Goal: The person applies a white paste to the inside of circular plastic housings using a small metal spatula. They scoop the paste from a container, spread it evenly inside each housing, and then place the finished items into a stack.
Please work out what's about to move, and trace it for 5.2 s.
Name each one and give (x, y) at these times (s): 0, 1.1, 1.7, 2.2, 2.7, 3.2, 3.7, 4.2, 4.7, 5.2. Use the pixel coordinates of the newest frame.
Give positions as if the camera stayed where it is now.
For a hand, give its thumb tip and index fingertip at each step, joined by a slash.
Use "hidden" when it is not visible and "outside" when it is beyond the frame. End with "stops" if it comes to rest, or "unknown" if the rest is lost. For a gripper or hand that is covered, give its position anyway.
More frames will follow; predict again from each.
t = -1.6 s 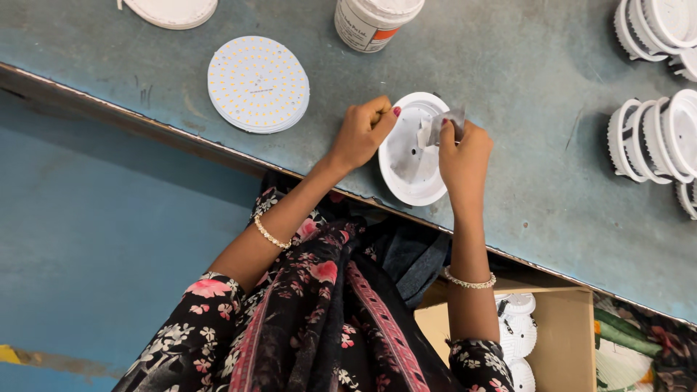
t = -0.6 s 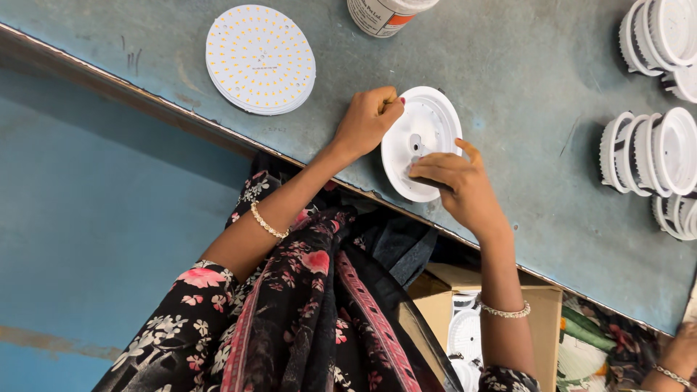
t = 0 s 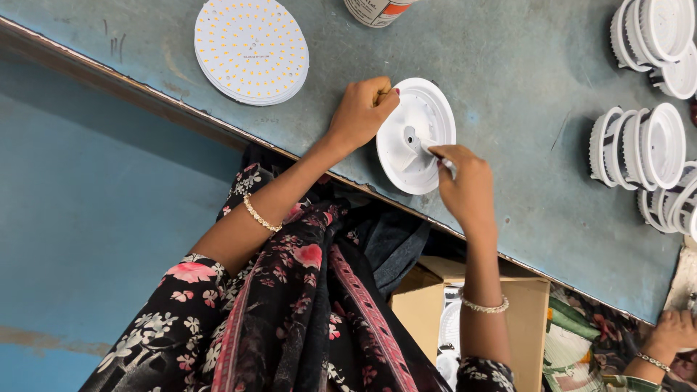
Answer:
small metal spatula: (440, 157) (484, 79) outside outside outside outside (477, 111) (433, 146) (443, 115) (455, 125)
right hand: (444, 166)/(433, 148) (484, 81)/(482, 74) outside outside outside outside (474, 117)/(468, 102) (438, 153)/(429, 140) (445, 123)/(444, 111) (448, 131)/(453, 130)

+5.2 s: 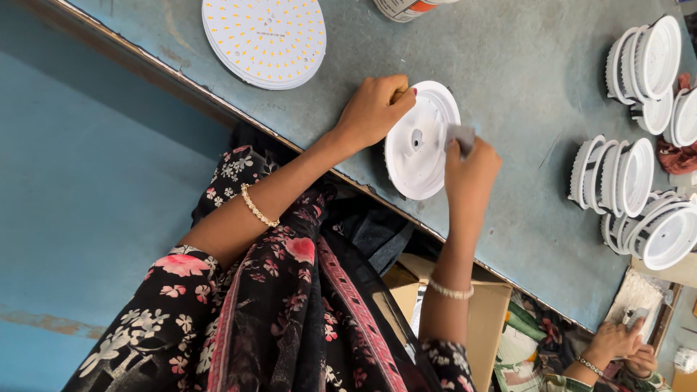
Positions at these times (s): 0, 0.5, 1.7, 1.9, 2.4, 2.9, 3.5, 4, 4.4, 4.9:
small metal spatula: (460, 137) (416, 129) (446, 132) (436, 151) (448, 138) (461, 152) (466, 148) (448, 170) (448, 131) (446, 168)
right hand: (452, 142)/(457, 141) (419, 137)/(419, 126) (442, 136)/(430, 117) (433, 156)/(419, 137) (448, 146)/(441, 131) (454, 157)/(455, 144) (458, 152)/(458, 139) (445, 170)/(436, 156) (446, 133)/(437, 117) (442, 173)/(439, 163)

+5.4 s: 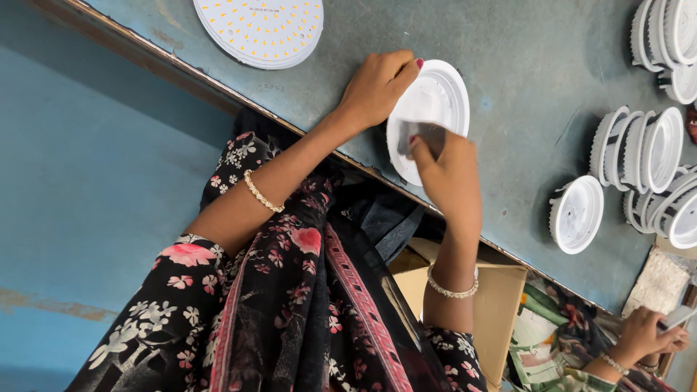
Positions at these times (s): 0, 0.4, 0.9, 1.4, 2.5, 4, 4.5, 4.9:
small metal spatula: (420, 136) (433, 128) (466, 148) (511, 161) (409, 167) (435, 209) (451, 208) (428, 181)
round LED board: (259, 15) (259, 15) outside (369, 8) (449, 163) (478, 183) (493, 199) (477, 185)
left hand: (419, 62)/(404, 78) (419, 53)/(404, 69) (320, 38)/outside outside (371, 116)/(427, 103) (419, 110)/(451, 124) (421, 95)/(466, 123) (410, 97)/(450, 114)
right hand: (418, 140)/(422, 136) (435, 136)/(427, 117) (478, 151)/(470, 137) (530, 174)/(526, 151) (405, 190)/(416, 162) (431, 200)/(445, 188) (448, 200)/(455, 192) (427, 186)/(435, 164)

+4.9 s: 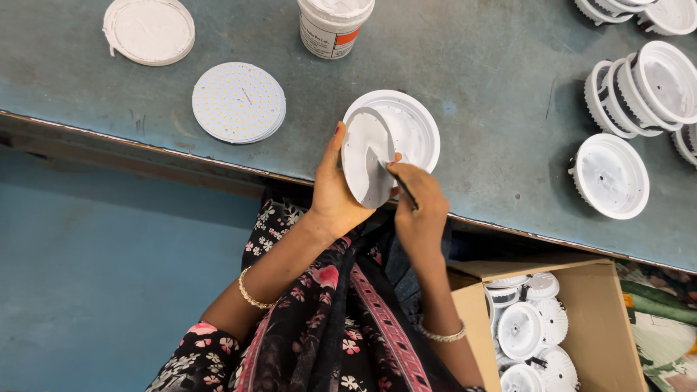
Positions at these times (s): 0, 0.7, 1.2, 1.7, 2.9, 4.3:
small metal spatula: (399, 182) (408, 194) (402, 180) (405, 155) (414, 188) (531, 176)
round LED board: (368, 157) (375, 148) (377, 146) (385, 147) (385, 152) (395, 115)
left hand: (335, 128)/(383, 125) (356, 145)/(386, 128) (359, 149)/(375, 119) (351, 131)/(396, 119) (347, 119)/(402, 119) (394, 140)/(411, 94)
right hand: (404, 187)/(394, 165) (401, 197)/(403, 177) (395, 182)/(396, 170) (412, 163)/(400, 140) (416, 189)/(409, 169) (530, 175)/(530, 170)

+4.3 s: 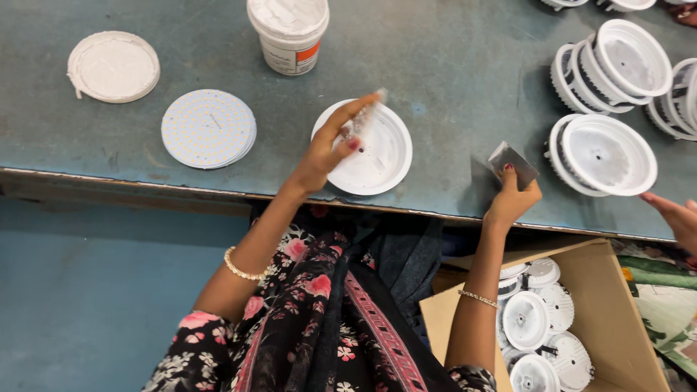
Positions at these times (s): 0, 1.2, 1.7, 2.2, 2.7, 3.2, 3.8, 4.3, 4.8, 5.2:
small metal spatula: (512, 166) (513, 168) (507, 167) (506, 169) (505, 172) (488, 168) (472, 162) (481, 162) stops
white round plastic housing: (364, 147) (364, 147) (364, 147) (364, 147) (364, 147) (364, 147) (424, 72) outside outside outside
round LED board: (360, 122) (342, 155) (342, 155) (342, 155) (342, 155) (342, 155) (414, 77) outside outside outside
left hand: (359, 146)/(373, 101) (271, 105)/(314, 108) (220, 128)/(246, 146) (232, 130)/(247, 151) (244, 130)/(271, 119) (251, 132)/(265, 134) (376, 83)/(370, 61) outside outside outside
right hand: (511, 165)/(511, 160) (509, 169)/(519, 168) (504, 170)/(506, 163) (502, 170)/(504, 164) (499, 172)/(503, 167) (485, 171)/(490, 167) (469, 163)/(469, 159) (480, 164)/(477, 162) (487, 169)/(484, 167) (488, 166)/(483, 164)

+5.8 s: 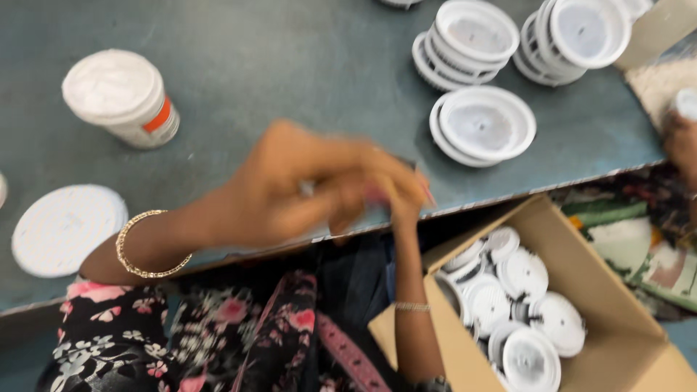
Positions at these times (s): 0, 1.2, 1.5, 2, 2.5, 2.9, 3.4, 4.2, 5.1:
small metal spatula: (407, 166) (400, 185) (392, 183) (436, 189) (423, 169) (415, 173) (404, 180) (423, 167) (139, 88)
white round plastic housing: (487, 123) (487, 123) (487, 123) (487, 123) (487, 123) (499, 128) (509, 140) (277, 189) (294, 194)
left hand: (370, 198)/(406, 193) outside outside unknown
right hand: (394, 170)/(392, 170) (399, 188)/(398, 183) (392, 187)/(393, 182) (430, 186)/(434, 183) (429, 172)/(441, 165) (420, 169)/(419, 166) (662, 116)/(626, 111) (420, 169)/(423, 161) (148, 92)/(122, 75)

